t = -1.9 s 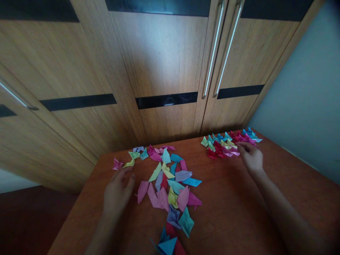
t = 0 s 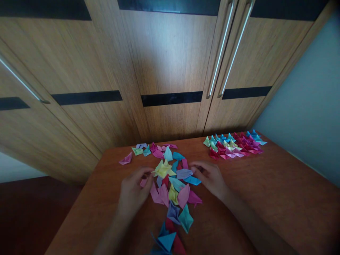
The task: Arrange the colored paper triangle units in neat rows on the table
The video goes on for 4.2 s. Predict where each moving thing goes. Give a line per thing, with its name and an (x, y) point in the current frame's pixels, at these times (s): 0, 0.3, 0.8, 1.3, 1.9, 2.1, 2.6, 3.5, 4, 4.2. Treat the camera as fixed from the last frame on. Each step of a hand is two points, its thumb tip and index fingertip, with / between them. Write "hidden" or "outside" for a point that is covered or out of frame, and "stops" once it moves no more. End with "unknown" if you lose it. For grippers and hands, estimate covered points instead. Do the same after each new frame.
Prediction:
yellow paper boat: (164, 171) (176, 182) (222, 144) (245, 146) (264, 147) stops
left hand: (153, 174)/(154, 173) (166, 183)/(169, 183) (163, 183)/(167, 181) (162, 182)/(165, 177) (162, 182)/(164, 177) (162, 181)/(164, 177) (161, 182)/(163, 177) (161, 181)/(164, 177) (160, 181)/(163, 178) (159, 179)/(161, 175)
right hand: (194, 169)/(190, 166) (187, 184)/(182, 182) (234, 151)/(231, 150) unknown

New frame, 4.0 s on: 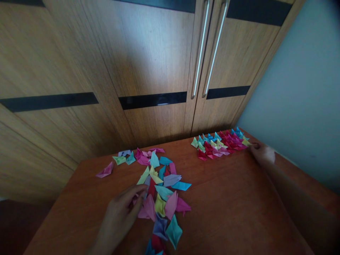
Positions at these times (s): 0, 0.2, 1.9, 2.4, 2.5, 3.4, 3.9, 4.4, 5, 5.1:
lavender paper boat: (124, 153) (124, 153) (128, 164) (130, 177) (130, 176) (130, 164) (170, 195) (172, 189) (194, 161) (216, 143)
light green paper boat: (120, 160) (120, 160) (122, 172) (122, 193) stops
teal paper boat: (131, 159) (131, 159) (134, 167) (138, 178) stops
left hand: (143, 195)/(147, 190) (142, 192)/(145, 187) (131, 175)/(136, 160) (135, 178)/(139, 170) (134, 178)/(139, 171) (127, 165)/(128, 161) (165, 188)/(168, 188) (163, 193)/(165, 188) (152, 189)/(155, 186) (145, 190)/(146, 186)
right hand: (250, 146)/(252, 144) (253, 146)/(254, 142) (195, 168)/(191, 167) (195, 168)/(191, 168) (195, 168)/(191, 168) (196, 168)/(191, 167) (178, 196)/(173, 191) (182, 190)/(177, 189) (205, 165)/(202, 163) (228, 148)/(226, 146)

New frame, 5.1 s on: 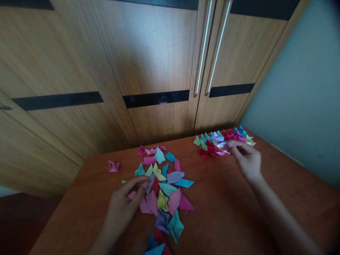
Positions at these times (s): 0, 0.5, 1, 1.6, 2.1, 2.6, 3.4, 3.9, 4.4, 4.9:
lavender paper boat: (218, 141) (258, 140) (256, 140) stops
pink paper boat: (114, 166) (114, 166) (114, 166) (114, 166) (114, 166) (114, 166) (113, 167) (114, 165) (123, 162) (116, 165)
light green paper boat: (125, 182) (131, 184) (135, 185) (130, 185) (130, 185) (132, 189) (130, 190) stops
left hand: (147, 185)/(149, 181) (136, 187)/(136, 183) (134, 186)/(135, 182) (123, 182)/(124, 179) (120, 183)/(122, 178) (131, 189)/(135, 180) (113, 168)/(96, 164) (119, 165)/(108, 160) (122, 166)/(111, 156) (121, 166)/(119, 158)
right hand: (230, 146)/(228, 144) (264, 142)/(267, 143) (260, 144)/(264, 143) (262, 143)/(265, 143) (238, 140)/(236, 137) (188, 169)/(184, 168) stops

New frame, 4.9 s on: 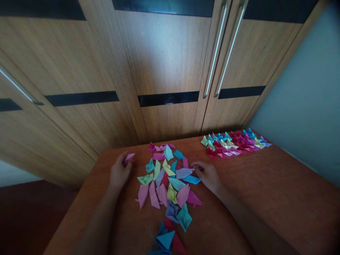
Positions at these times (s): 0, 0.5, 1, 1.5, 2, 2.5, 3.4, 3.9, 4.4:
pink paper boat: (129, 158) (170, 182) (174, 183) (196, 158) (222, 159) stops
magenta paper boat: (152, 148) (152, 148) (152, 148) (152, 148) (152, 148) (152, 148) (152, 148) (151, 147) (167, 168)
left hand: (134, 158)/(132, 152) (170, 184)/(172, 182) (172, 185)/(172, 182) (163, 180)/(164, 178) (160, 178)/(162, 177) (161, 178)/(162, 177) (151, 153)/(148, 151) (148, 151)/(149, 150) (158, 171)/(160, 163)
right hand: (196, 167)/(191, 166) (180, 195)/(173, 183) (184, 184)/(182, 185) (207, 164)/(205, 164) (229, 165)/(228, 162) (227, 164)/(226, 160) (199, 163)/(198, 166) (200, 165)/(197, 168) (193, 171)/(189, 169)

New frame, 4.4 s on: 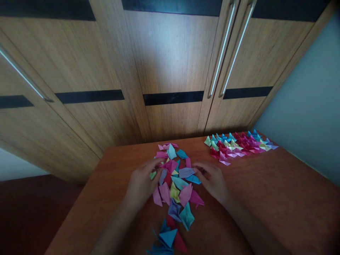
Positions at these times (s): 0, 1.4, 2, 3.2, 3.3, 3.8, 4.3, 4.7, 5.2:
magenta paper boat: (170, 166) (237, 155) (232, 160) stops
light green paper boat: (153, 175) (153, 175) hidden (150, 179) (150, 176) (180, 186) (181, 185) (236, 149) (244, 160)
left hand: (161, 169)/(163, 161) (161, 184)/(166, 181) (157, 182)/(163, 178) (145, 179)/(147, 179) (145, 176)/(146, 177) (173, 189)/(176, 188) (172, 189)/(175, 186) (163, 184)/(168, 182) (153, 177)/(155, 174)
right hand: (196, 170)/(192, 168) (243, 160)/(244, 159) (237, 162)/(237, 159) (206, 168)/(202, 170) (205, 168)/(202, 169) (190, 188)/(185, 184) (190, 188)/(186, 186) (241, 156)/(242, 155) (248, 164)/(251, 164)

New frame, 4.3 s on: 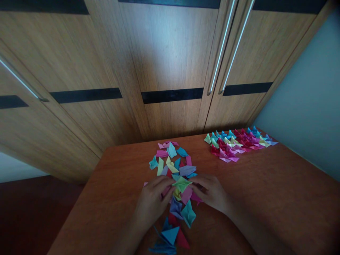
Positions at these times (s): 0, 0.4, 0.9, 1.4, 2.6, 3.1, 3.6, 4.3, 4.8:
light green paper boat: (182, 184) (236, 145) (244, 157) stops
teal paper boat: (154, 164) (154, 164) (154, 164) (154, 164) (152, 163) (172, 170) (182, 182) (181, 179) (239, 146)
left hand: (173, 188)/(176, 185) (164, 183)/(169, 181) (153, 176)/(156, 173) (153, 176)/(156, 174) (151, 166)/(153, 162) (165, 173)/(166, 170) (174, 184)/(178, 180) (171, 180)/(174, 180) (158, 179)/(161, 176)
right hand: (191, 186)/(187, 184) (242, 153)/(242, 151) (248, 160)/(250, 161) (245, 161)/(248, 161) (200, 160)/(198, 162) (193, 174)/(189, 169) (189, 186)/(186, 181) (191, 182)/(186, 179) (246, 150)/(246, 148)

